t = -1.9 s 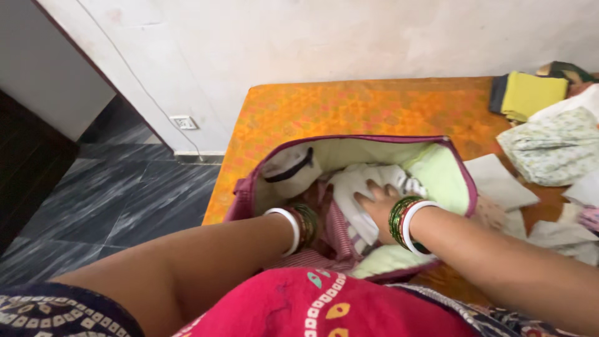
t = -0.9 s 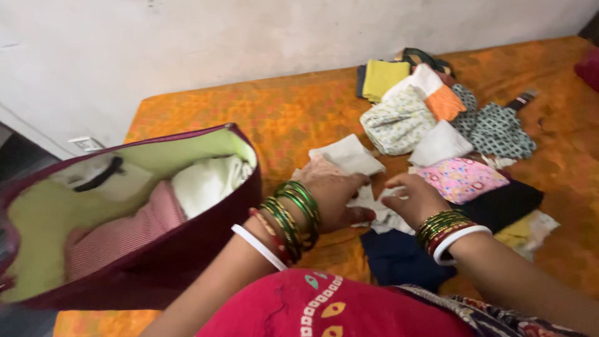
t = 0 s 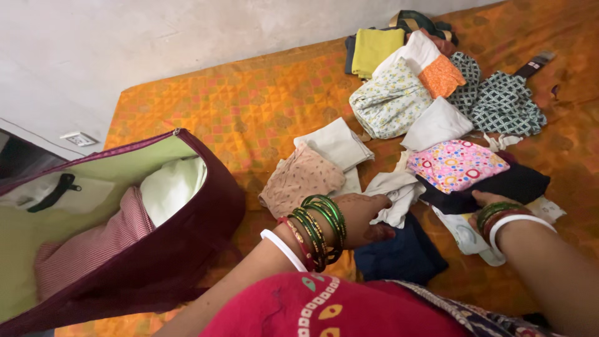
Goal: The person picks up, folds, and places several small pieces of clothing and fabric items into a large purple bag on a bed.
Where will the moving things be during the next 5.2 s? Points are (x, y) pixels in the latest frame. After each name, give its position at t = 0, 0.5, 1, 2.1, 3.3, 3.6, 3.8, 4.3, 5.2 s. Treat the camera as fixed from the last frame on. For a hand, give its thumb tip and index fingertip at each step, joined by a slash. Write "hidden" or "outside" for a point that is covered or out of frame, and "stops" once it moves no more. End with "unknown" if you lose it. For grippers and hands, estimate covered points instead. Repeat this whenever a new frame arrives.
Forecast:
black folded garment: (491, 188) (482, 158) (280, 146) (23, 210) outside outside outside (50, 236) (106, 236)
left hand: (391, 236)/(386, 207) (383, 189)/(378, 171) (250, 129)/(285, 118) (90, 125)/(165, 138) (1, 111)/(52, 106) (6, 146)/(24, 103) outside/(28, 151) (42, 229)/(46, 199) (77, 275)/(84, 256)
right hand: (468, 227)/(473, 219) (477, 156)/(488, 136) (297, 213)/(280, 181) (107, 138)/(127, 135) (48, 171)/(67, 154) (10, 156)/(14, 135) (29, 179)/outside (75, 206)/(79, 192) (163, 261)/(161, 252)

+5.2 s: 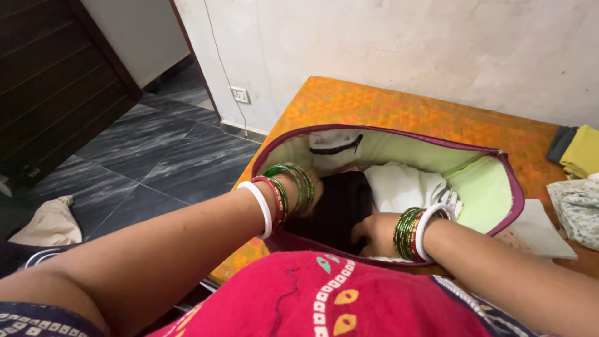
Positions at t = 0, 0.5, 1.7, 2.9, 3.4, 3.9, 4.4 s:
pink patterned cloth: outside outside outside (561, 296) (508, 315) (540, 330) (535, 318)
left hand: (306, 228)/(306, 213) (388, 212)/(378, 192) outside (528, 259)/(518, 257) (483, 298)/(459, 272) (558, 286)/(531, 270) (559, 272)/(554, 268)
right hand: (366, 255)/(355, 243) (392, 238)/(389, 217) outside outside outside outside outside

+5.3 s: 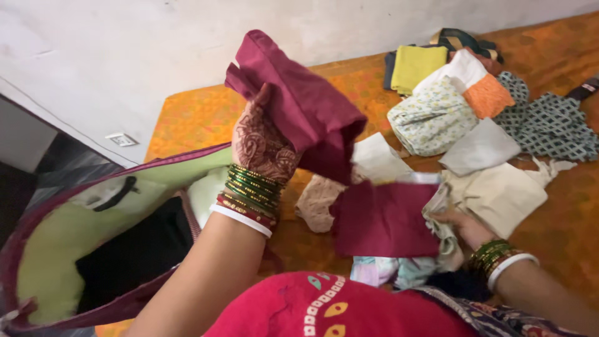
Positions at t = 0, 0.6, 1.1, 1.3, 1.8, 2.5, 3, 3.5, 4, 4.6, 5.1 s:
stack of yellow, pale and maroon clothes: (391, 227) (368, 259) stops
maroon leggings: (301, 108) (356, 104) (366, 154) (362, 171) (374, 189) (370, 188) (395, 206) (395, 207) (403, 188) (406, 180) (430, 203)
left hand: (265, 88)/(275, 76) (286, 46)/(319, 32) (271, 31)/(283, 27) (330, 45)/(330, 47) (392, 238)/(393, 203) (395, 226)/(402, 194) (401, 208)/(417, 198) (422, 202)/(447, 178) (373, 205)/(379, 215) (378, 192)/(375, 187) (364, 167)/(353, 133)
right hand: (442, 214)/(423, 216) (368, 181)/(376, 163) (420, 241)/(406, 219) (425, 265)/(413, 256) (443, 244)/(434, 233) (454, 205)/(431, 190) (466, 210)/(448, 197) (446, 214)/(447, 212) (484, 188)/(481, 191) (491, 172)/(492, 168) (472, 189)/(470, 178)

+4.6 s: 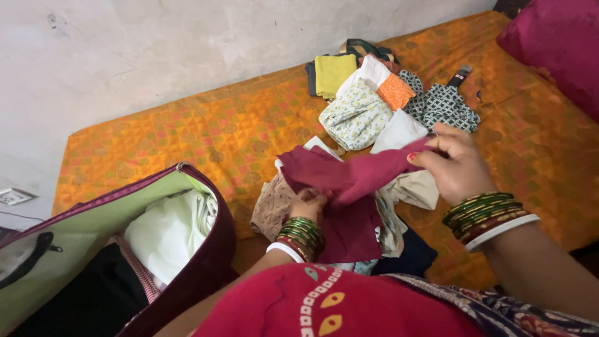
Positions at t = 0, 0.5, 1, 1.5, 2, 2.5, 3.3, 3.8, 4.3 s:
maroon leggings: (351, 176) (376, 191) (363, 135) (340, 147) (345, 156) (343, 148) (333, 203) stops
left hand: (326, 194)/(323, 190) (312, 172)/(296, 142) (288, 124)/(279, 75) (290, 128)/(298, 97) (280, 126)/(294, 111) (300, 111)/(304, 99) (317, 248)/(316, 227) (321, 231)/(334, 213) (291, 193)/(286, 187)
right hand: (416, 155)/(415, 152) (405, 173)/(401, 163) (431, 105)/(429, 68) (437, 79)/(421, 50) (394, 113)/(396, 97) (399, 67)/(391, 61) (381, 231)/(369, 231) (383, 250)/(371, 248) (397, 242)/(385, 241)

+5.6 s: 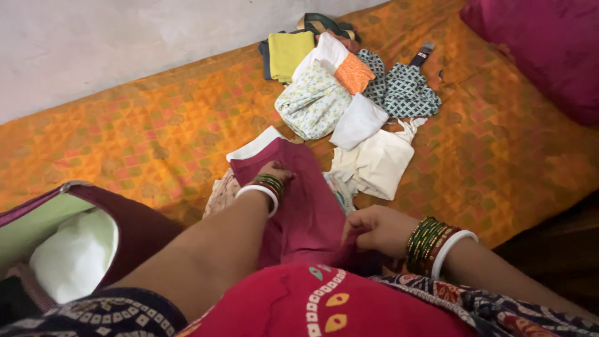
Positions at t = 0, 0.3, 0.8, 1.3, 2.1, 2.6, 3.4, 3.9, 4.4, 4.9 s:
maroon leggings: (304, 201) (304, 203) (295, 203) (288, 209) (297, 202) (292, 206) (294, 218) (297, 210) (308, 211) (313, 210)
left hand: (293, 174)/(288, 166) (293, 175)/(288, 155) (286, 200)/(264, 193) (299, 256)/(270, 244) (292, 249)/(288, 244) (262, 234)/(264, 235) (301, 209)/(279, 203) (297, 223)/(286, 195) (320, 226)/(305, 207) (308, 207)/(293, 194)
right hand: (359, 247)/(347, 247) (363, 248)/(350, 246) (357, 246)/(346, 245) (345, 244)/(334, 243) (336, 219)/(345, 213) (334, 204)/(336, 196) (345, 253)/(345, 230) (347, 246)/(347, 229) (364, 203)/(366, 194) (342, 208)/(335, 197)

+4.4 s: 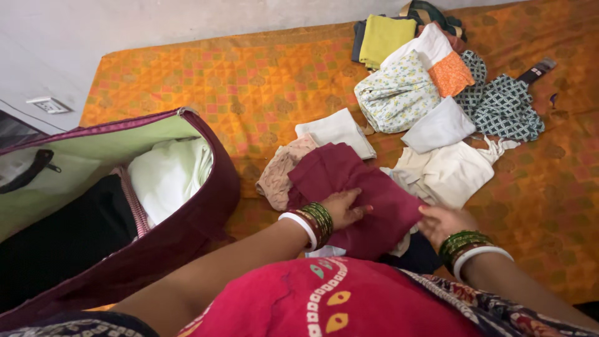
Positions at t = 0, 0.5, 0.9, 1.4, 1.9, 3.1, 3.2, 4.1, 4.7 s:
maroon leggings: (360, 195) (368, 195) (364, 203) (343, 194) (345, 191) (176, 172) (131, 136) (199, 178) (180, 186)
left hand: (369, 213)/(359, 190) (363, 191)/(351, 175) (336, 188)/(358, 205) (306, 194)/(310, 194) (316, 207)/(294, 181) (16, 78)/(127, 82) outside/(68, 52) (176, 156)/(176, 151) (173, 139)/(203, 142)
right hand: (423, 207)/(426, 199) (402, 202)/(396, 189) (384, 190)/(380, 189) (369, 208)/(373, 208) (362, 187)/(364, 185) (197, 142)/(204, 128) (154, 103)/(170, 83) (206, 172)/(215, 138) (194, 200)/(217, 133)

